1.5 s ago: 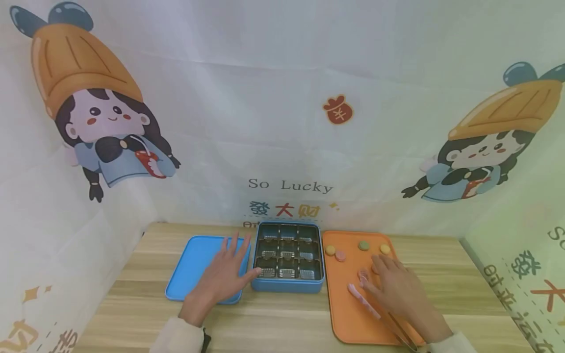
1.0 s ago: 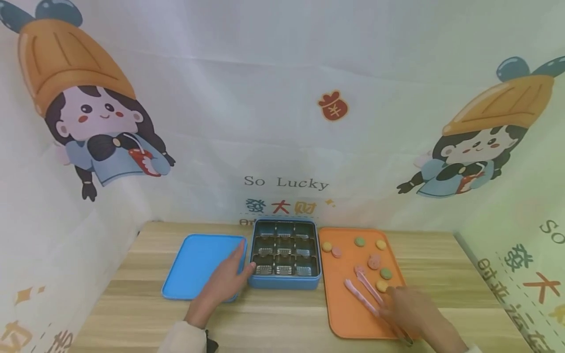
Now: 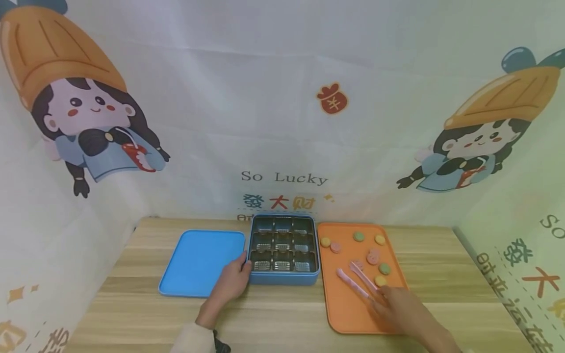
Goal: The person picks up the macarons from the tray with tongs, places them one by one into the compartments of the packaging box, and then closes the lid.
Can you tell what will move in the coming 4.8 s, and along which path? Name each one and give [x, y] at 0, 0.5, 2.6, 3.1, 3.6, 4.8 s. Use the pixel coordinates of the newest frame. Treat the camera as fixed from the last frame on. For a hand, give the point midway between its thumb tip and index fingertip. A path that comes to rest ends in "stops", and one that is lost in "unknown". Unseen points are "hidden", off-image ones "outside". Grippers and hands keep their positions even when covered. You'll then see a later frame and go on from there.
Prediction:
pink-tipped tongs: [368, 289] [355, 267] hidden [321, 241] [334, 236] [343, 256]
pink macaron: [335, 247] [335, 247] hidden [302, 231] stops
right hand: [362, 296] [351, 274] unknown

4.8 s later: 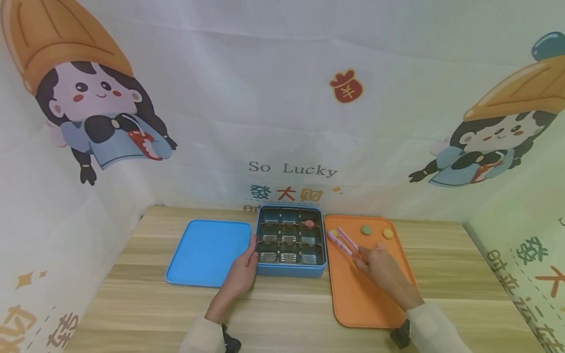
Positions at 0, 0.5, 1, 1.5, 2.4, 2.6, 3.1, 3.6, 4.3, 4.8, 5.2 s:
pink-tipped tongs: [350, 249] [350, 241] [341, 227] [319, 225] [306, 229] [306, 229] [306, 229] [312, 227] [341, 222] [364, 228] [378, 237]
yellow macaron: [333, 232] [334, 226] [324, 213] [304, 210] [290, 215] [290, 215] [290, 216] [288, 223] stops
right hand: [347, 255] [346, 250] [336, 238] [316, 233] [303, 231] [303, 231] [304, 231] [308, 232] [333, 228] [356, 235] [370, 245]

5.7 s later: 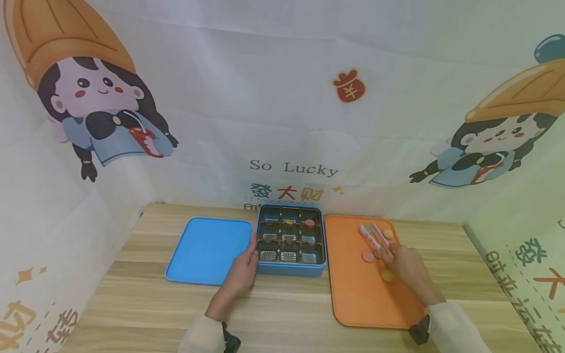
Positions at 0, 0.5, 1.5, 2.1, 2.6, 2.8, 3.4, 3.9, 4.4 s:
pink-tipped tongs: [380, 241] [378, 241] [354, 228] [331, 225] [311, 223] [307, 224] [293, 225] [291, 226] [290, 229]
green macaron: [368, 227] [367, 227] [342, 213] [318, 210] [298, 210] [294, 209] [280, 212] [277, 215] [271, 220]
right hand: [373, 250] [371, 250] [348, 237] [326, 234] [308, 230] [304, 227] [294, 231] [290, 233] [290, 234]

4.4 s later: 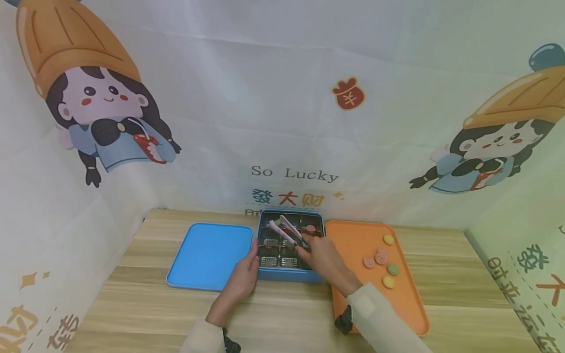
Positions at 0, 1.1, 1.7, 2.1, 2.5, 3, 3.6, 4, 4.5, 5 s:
pink-tipped tongs: [291, 234] [313, 229] [345, 237] [368, 242] [388, 247] [399, 251] [399, 254] [396, 253] [385, 246] [370, 244]
yellow macaron: [388, 239] [388, 239] [388, 239] [388, 239] [388, 239] [388, 239] [389, 239] [385, 237] [373, 231] [357, 229]
right hand: [291, 240] [310, 235] [337, 241] [362, 253] [377, 256] [391, 261] [390, 263] [387, 261] [376, 254] [364, 256]

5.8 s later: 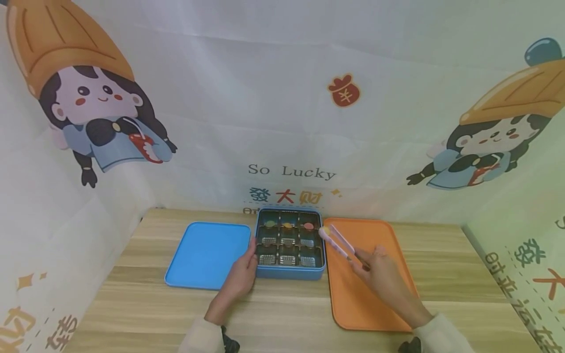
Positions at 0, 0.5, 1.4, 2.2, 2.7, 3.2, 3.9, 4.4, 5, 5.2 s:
pink-tipped tongs: [343, 246] [336, 250] [332, 252] [339, 251] [354, 249] [374, 255] [393, 265] [396, 273] [391, 265] [383, 259]
yellow macaron: [326, 231] [318, 234] [313, 238] [309, 242] stops
pink macaron: [379, 255] [379, 255] [379, 255] [379, 255] [379, 255] [379, 255] [379, 255] [380, 255] [376, 248] [369, 242]
right hand: [341, 250] [334, 252] [330, 254] [335, 254] [349, 258] [366, 261] [383, 272] [386, 277] [380, 269] [374, 267]

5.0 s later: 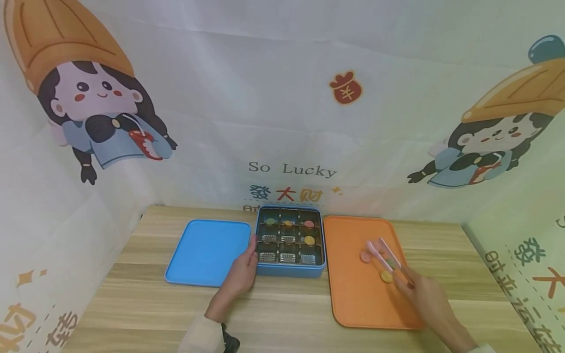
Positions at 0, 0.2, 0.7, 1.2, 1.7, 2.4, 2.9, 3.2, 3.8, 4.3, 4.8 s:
pink-tipped tongs: [391, 263] [383, 257] [359, 247] [338, 246] [327, 247] [312, 247] [308, 248] [308, 249] [308, 250] [318, 250] [349, 250]
pink macaron: [376, 246] [369, 241] [345, 230] [323, 230] [311, 231] [297, 233] [294, 235] [294, 236] [288, 240] stops
right hand: [380, 267] [374, 265] [354, 254] [334, 252] [323, 249] [311, 250] [308, 252] [308, 252] [309, 253] [318, 253] [344, 258]

